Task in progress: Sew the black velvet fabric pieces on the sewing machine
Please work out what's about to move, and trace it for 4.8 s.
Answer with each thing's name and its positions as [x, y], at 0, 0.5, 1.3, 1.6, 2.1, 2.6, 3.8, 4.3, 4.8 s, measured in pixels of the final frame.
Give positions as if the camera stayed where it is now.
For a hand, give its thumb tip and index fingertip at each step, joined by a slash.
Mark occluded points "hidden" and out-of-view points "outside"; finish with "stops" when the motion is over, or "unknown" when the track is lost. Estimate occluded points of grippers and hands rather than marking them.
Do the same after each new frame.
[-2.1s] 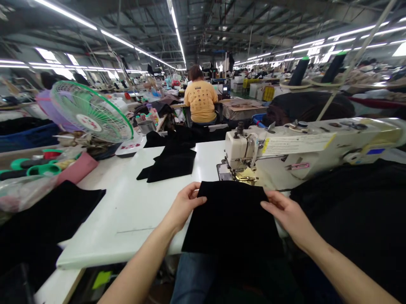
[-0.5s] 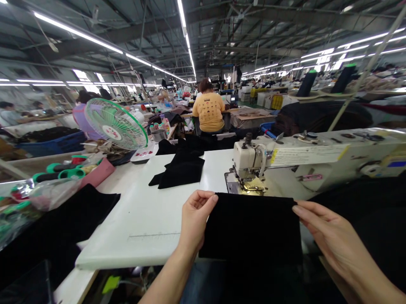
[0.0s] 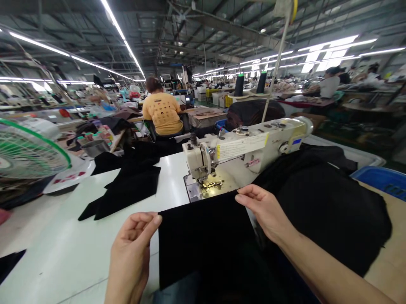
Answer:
black velvet fabric piece: [206, 238] [174, 251] [186, 233] [187, 234] [181, 212] [175, 187] [164, 187] [164, 187] [155, 187]
black velvet fabric piece: hidden hidden hidden hidden hidden hidden [288, 227] [253, 259] [237, 271]
left hand: [164, 217]/[150, 220] [180, 190]/[177, 189] [199, 187]/[198, 184] [198, 185]/[197, 180] [209, 238]/[217, 229] [199, 199]/[204, 199] [249, 240]/[252, 209] [243, 240]/[251, 220] [181, 180]/[186, 181]
right hand: [234, 197]/[237, 195] [219, 250]/[218, 256] [226, 238]/[219, 243] [226, 240]/[218, 243] [225, 230]/[211, 225] [211, 199]/[205, 198] [271, 224]/[273, 230] unknown

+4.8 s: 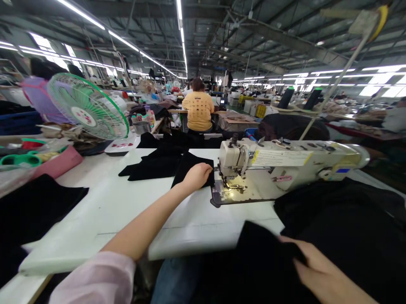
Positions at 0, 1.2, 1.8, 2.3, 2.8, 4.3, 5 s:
black velvet fabric piece: [190, 169] [188, 178] [163, 155] hidden hidden hidden hidden
bunch of black velvet pieces: [152, 165] [152, 165] [154, 154] [170, 143] [171, 138] hidden hidden
black velvet fabric piece: [257, 266] [211, 235] [212, 217] [210, 218] [208, 219] [194, 250] [195, 213]
left hand: [212, 171]/[215, 173] [192, 168]/[192, 166] [159, 162]/[154, 141] [177, 144]/[174, 141] [176, 146]/[172, 137] [151, 294]/[162, 292] [178, 190]/[177, 190]
right hand: [272, 253]/[256, 238] [230, 225]/[216, 204] [224, 215]/[213, 203] unknown

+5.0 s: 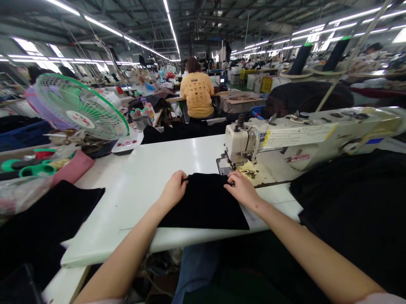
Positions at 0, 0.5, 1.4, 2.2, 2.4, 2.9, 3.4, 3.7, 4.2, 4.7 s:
black velvet fabric piece: [206, 203] [219, 212] [237, 210] [243, 201] [236, 204] [216, 223] [221, 208] [221, 207] [220, 189] [214, 165]
left hand: [185, 182]/[185, 182] [192, 191]/[186, 185] [200, 181]/[196, 184] [199, 184]/[185, 183] [190, 186]/[175, 188] [224, 172]/[224, 170] [229, 171]/[228, 169] [230, 169]/[230, 167] [240, 227]/[249, 219] [234, 188]/[238, 186]
right hand: [226, 186]/[230, 187] [252, 189]/[251, 183] [278, 184]/[279, 179] [279, 180]/[280, 181] [278, 187]/[282, 181] [252, 226]/[249, 229] [259, 223]/[251, 225] [258, 222]/[249, 222] [261, 221]/[246, 212] [245, 186]/[237, 183]

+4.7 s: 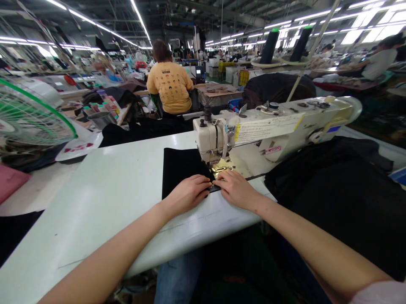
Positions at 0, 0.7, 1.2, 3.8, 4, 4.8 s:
black velvet fabric piece: [184, 169] [169, 158] [154, 160] stops
black velvet fabric piece: hidden [320, 198] [346, 225] [165, 244] [162, 238] [175, 221]
left hand: [209, 192]/[214, 188] [190, 173]/[190, 162] [201, 196]/[207, 191] unknown
right hand: [222, 187]/[213, 185] [306, 209]/[304, 206] [326, 221]/[327, 224] [218, 241]/[221, 246] [213, 219]/[217, 227] [201, 188]/[203, 191]

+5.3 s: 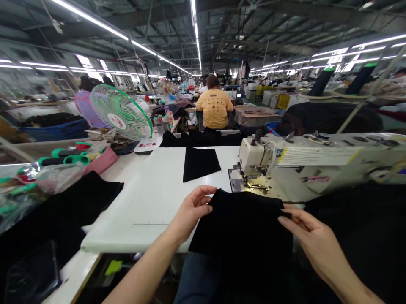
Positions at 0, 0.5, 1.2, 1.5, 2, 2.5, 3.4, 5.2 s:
black velvet fabric piece: [244, 226] [255, 222] [256, 220] [265, 224] [273, 231] [234, 226] [237, 214] [204, 161]
left hand: [213, 210]/[215, 192] [225, 197]/[224, 193] [222, 188]/[217, 188] [221, 190]/[212, 188] [219, 197]/[207, 197] [236, 182]/[237, 179] [241, 180]/[242, 176] [214, 174]/[212, 165]
right hand: [280, 218]/[279, 212] [284, 213]/[282, 210] [294, 209]/[291, 205] [295, 206]/[294, 204] [295, 206]/[295, 203] [267, 238]/[271, 238] [270, 239]/[262, 240] unknown

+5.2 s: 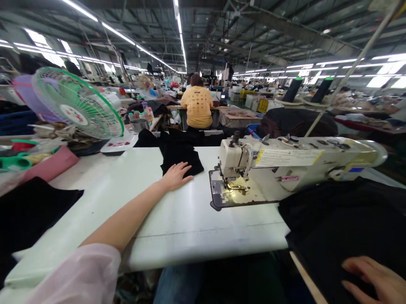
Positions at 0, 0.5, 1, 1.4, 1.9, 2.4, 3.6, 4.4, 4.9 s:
black velvet fabric piece: [349, 245] [341, 253] [326, 267] [271, 230] [240, 239] [217, 247] [228, 234] [230, 232] [225, 231]
left hand: [194, 178]/[193, 168] [208, 195]/[209, 192] [292, 240]/[283, 227] [244, 187]/[232, 184] unknown

